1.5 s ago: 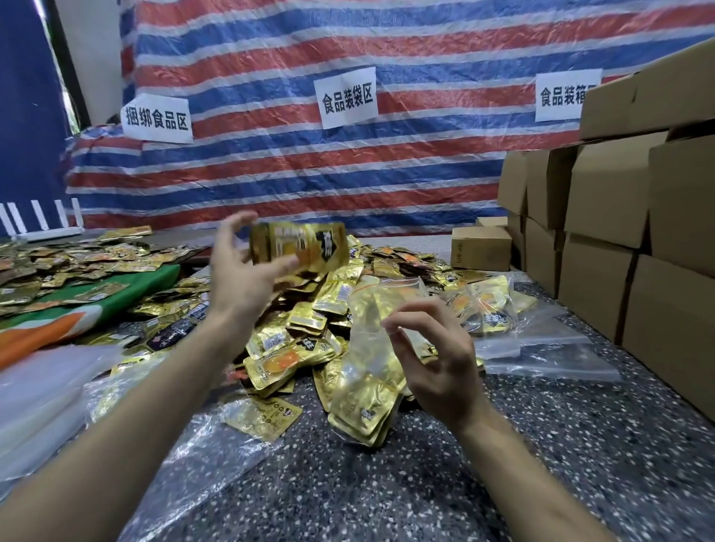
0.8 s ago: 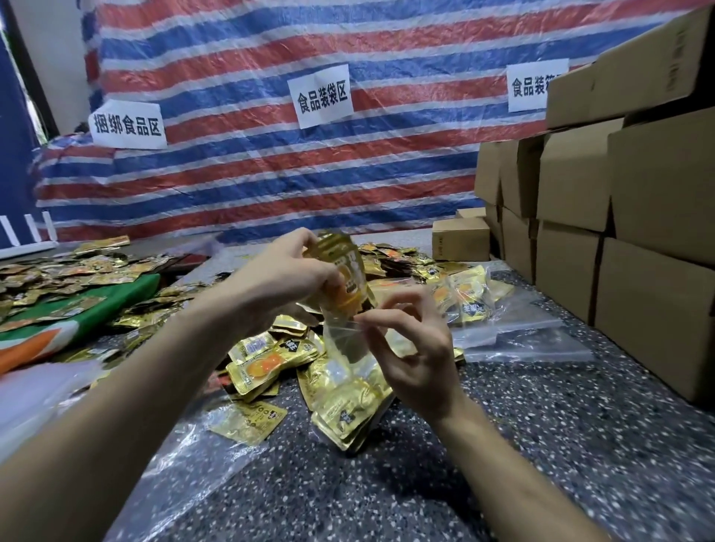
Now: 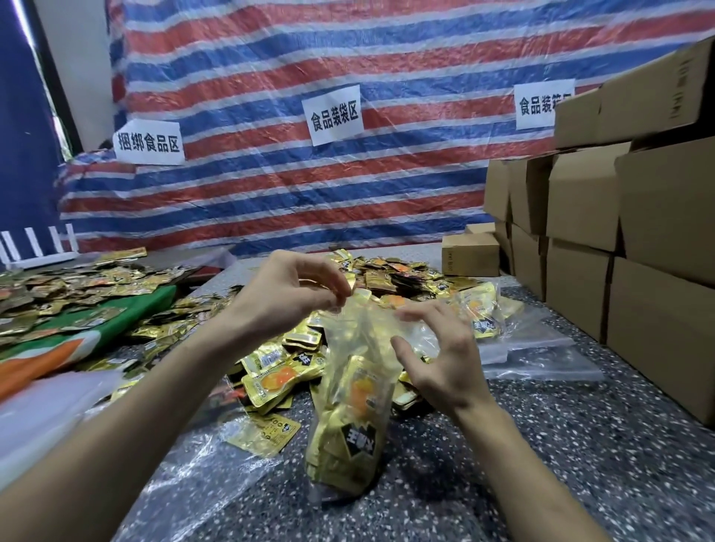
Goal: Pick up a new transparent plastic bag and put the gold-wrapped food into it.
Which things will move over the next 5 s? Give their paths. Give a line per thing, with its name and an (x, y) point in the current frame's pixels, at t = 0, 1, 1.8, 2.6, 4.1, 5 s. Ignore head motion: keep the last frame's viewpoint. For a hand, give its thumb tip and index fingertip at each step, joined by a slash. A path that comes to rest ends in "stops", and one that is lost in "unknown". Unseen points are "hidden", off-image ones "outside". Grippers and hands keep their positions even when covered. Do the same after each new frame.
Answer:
transparent zip bag: (357, 397) (338, 402) (347, 403) (347, 430) (335, 430) (330, 441)
gold food packet: (360, 413) (349, 437) (350, 441) (343, 455) (329, 472) (321, 480)
left hand: (337, 303)/(349, 295) (300, 320)/(298, 330) (269, 338)/(275, 328) (330, 335)/(313, 309) (289, 331)/(289, 340) (308, 342)/(312, 336)
right hand: (391, 340)/(395, 314) (372, 346)/(383, 342) (433, 320)/(412, 310) (333, 336)/(336, 333) (409, 359)/(403, 363) (339, 349)/(334, 346)

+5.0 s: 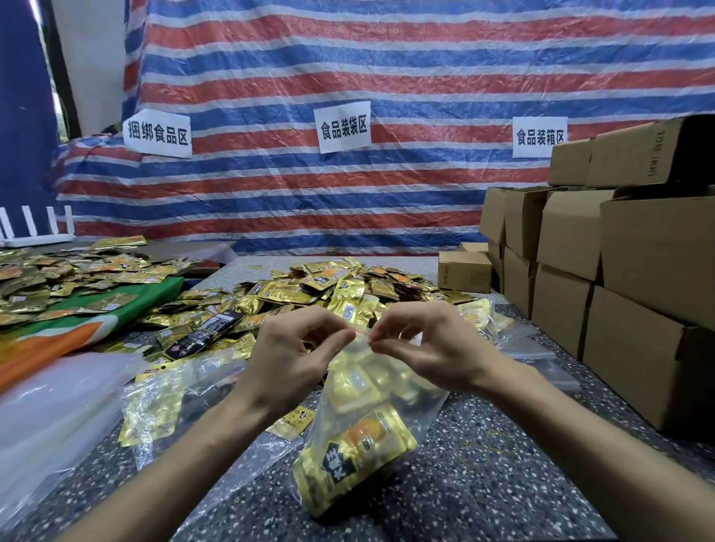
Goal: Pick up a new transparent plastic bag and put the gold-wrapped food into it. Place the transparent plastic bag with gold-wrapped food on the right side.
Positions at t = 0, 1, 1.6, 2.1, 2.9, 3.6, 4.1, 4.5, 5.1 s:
transparent zip bag: (366, 419) (354, 416) (285, 391) (321, 401) (329, 402) (336, 423) (347, 426) (355, 424) (426, 324)
gold food packet: (360, 449) (349, 452) (277, 423) (316, 427) (337, 437) (342, 441) (340, 446) (348, 447) (423, 353)
left hand: (351, 338)/(356, 333) (331, 331)/(331, 338) (254, 301)/(258, 304) (272, 315)/(276, 319) (276, 320)/(283, 324) (364, 342)/(362, 344) (353, 354)/(351, 357) (359, 346)/(356, 348) (373, 333)/(365, 297)
right hand: (373, 345)/(369, 343) (412, 361)/(410, 362) (483, 392)/(480, 392) (372, 358)/(368, 359) (413, 345)/(404, 333) (381, 343)/(381, 348) (384, 348)/(387, 351) (386, 349)/(395, 356) (448, 304)/(446, 306)

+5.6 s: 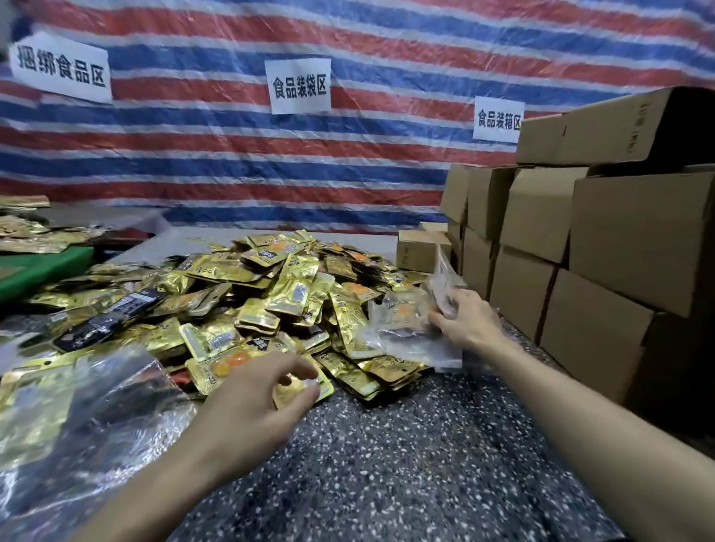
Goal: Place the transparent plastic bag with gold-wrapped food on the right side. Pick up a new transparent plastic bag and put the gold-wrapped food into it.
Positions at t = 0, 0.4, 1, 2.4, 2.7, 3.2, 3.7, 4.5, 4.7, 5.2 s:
transparent zip bag: (433, 296) (483, 303) stops
transparent zip bag: (95, 430) (95, 430) (125, 438) (321, 476) (324, 485) outside (260, 508) (316, 330) (322, 348) (305, 358)
gold food packet: (229, 363) (229, 363) (229, 363) (229, 363) (229, 363) (229, 363) (236, 360) (243, 357) (239, 343) (216, 228)
left hand: (321, 385)/(322, 372) (316, 377)/(316, 353) (189, 482)/(178, 491) (331, 448)/(337, 496) (284, 433)/(295, 486) (259, 467)/(246, 518) (267, 390)/(241, 426) (231, 370)/(234, 346) (206, 332)/(209, 356) (156, 129)/(155, 139)
right hand: (426, 313)/(444, 300) (377, 322)/(386, 294) (308, 458)/(308, 451) (341, 412)/(318, 406) (342, 429)/(338, 398) (379, 511)/(337, 510) (363, 460)/(364, 465) (366, 312)/(354, 312) (363, 324)/(354, 325) (338, 331)/(334, 330)

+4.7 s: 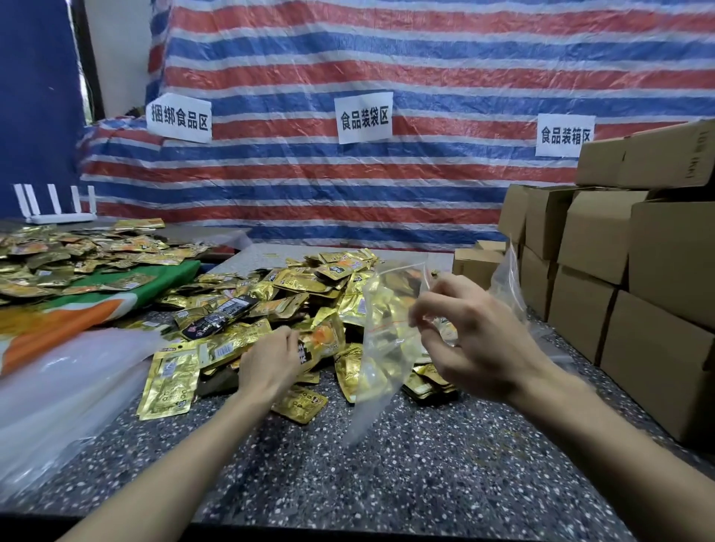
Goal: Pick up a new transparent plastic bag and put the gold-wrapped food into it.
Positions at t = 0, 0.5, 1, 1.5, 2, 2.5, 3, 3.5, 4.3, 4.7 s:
transparent zip bag: (389, 341) (375, 348) (385, 363) (422, 354) (425, 359) (424, 365) (415, 366) (405, 363) (402, 373) (394, 370)
gold food packet: (317, 341) (332, 256) (368, 292) (413, 400) (420, 399) (421, 402) (410, 416) (402, 415) (396, 427) (391, 422)
gold food packet: hidden hidden hidden hidden (351, 307) (345, 304) (369, 233) (398, 252) (389, 384) (380, 379)
left hand: (293, 330)/(294, 350) (297, 197)/(298, 202) (385, 253)/(376, 265) (351, 267)/(354, 256) (345, 323)/(361, 293) (335, 295)/(336, 290) (337, 188)/(343, 202) (388, 191)/(377, 214) (410, 333)/(385, 344) (363, 299)/(363, 305)
right hand: (419, 326)/(412, 326) (400, 330)/(397, 330) (386, 313)/(385, 309) (446, 302)/(440, 301) (442, 320)/(438, 317) (438, 323)/(433, 323) (418, 321)/(410, 317) (424, 311)/(416, 309) (423, 302)/(420, 299) (431, 324)/(436, 326)

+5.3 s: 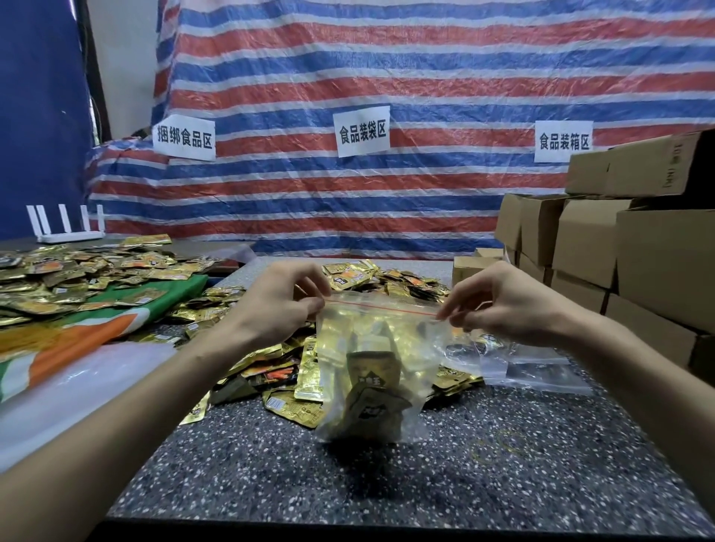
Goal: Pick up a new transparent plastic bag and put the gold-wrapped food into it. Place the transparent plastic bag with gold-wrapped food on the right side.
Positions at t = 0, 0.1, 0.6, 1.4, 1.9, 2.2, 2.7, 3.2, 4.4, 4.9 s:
transparent zip bag: (377, 369) (377, 367) (393, 381) (403, 391) (412, 389) (409, 385) (396, 386) (397, 385) (487, 298) (494, 305)
gold food packet: (371, 413) (372, 412) (385, 429) (378, 433) (382, 435) (385, 432) (378, 431) (384, 425) (475, 311) hidden
gold food packet: (373, 374) (378, 373) (392, 381) (392, 391) (389, 394) (391, 389) (388, 389) (395, 388) (480, 284) hidden
left hand: (323, 300)/(330, 295) (322, 294)/(326, 282) (337, 307)/(335, 293) (351, 308)/(344, 298) (357, 306)/(355, 325) (346, 303)/(349, 323) (336, 302)/(340, 318) (332, 300)/(339, 312) (442, 290)/(443, 286) (429, 303)/(433, 299)
right hand: (453, 324)/(438, 322) (453, 316)/(440, 311) (434, 311)/(424, 284) (355, 307)/(351, 311) (368, 315)/(383, 323) (391, 324)/(406, 334) (437, 344)/(444, 356) (450, 337)/(487, 354) (496, 286)/(493, 297) (481, 294)/(533, 282)

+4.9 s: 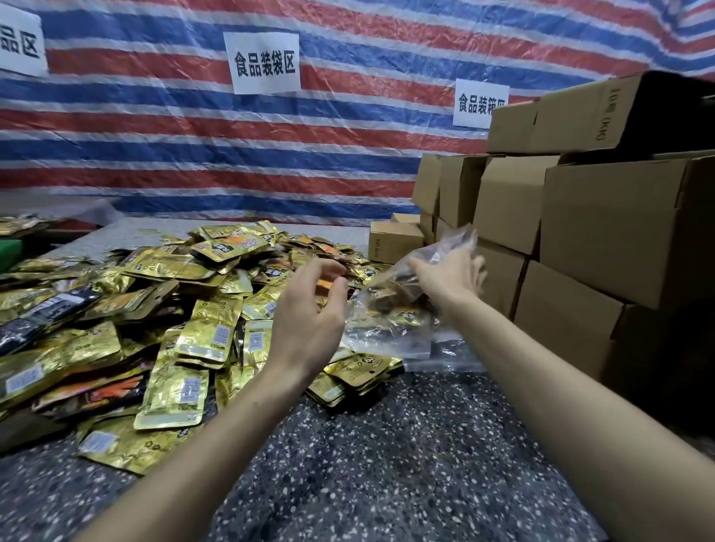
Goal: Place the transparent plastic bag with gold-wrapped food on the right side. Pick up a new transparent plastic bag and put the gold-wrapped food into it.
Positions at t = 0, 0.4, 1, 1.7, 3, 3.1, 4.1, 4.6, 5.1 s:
transparent zip bag: (419, 274) (432, 291) stops
transparent zip bag: hidden hidden outside outside (227, 442) (210, 456) (223, 447) (313, 388) (328, 391)
gold food packet: hidden hidden (265, 355) (265, 355) (265, 355) (265, 355) (265, 355) (265, 355) (219, 352)
left hand: (343, 275)/(349, 269) (267, 355)/(270, 339) outside outside (162, 456)/(177, 462) (242, 391)/(244, 409) (226, 328)/(257, 344) (259, 367)/(232, 375) (201, 344)/(186, 331)
right hand: (408, 260)/(464, 246) (266, 343)/(266, 342) (272, 391)/(271, 396) (301, 405)/(294, 429) (274, 392)/(289, 409) (241, 409)/(279, 424) (345, 415)/(349, 432) (389, 352)/(382, 355) (414, 358)/(392, 361)

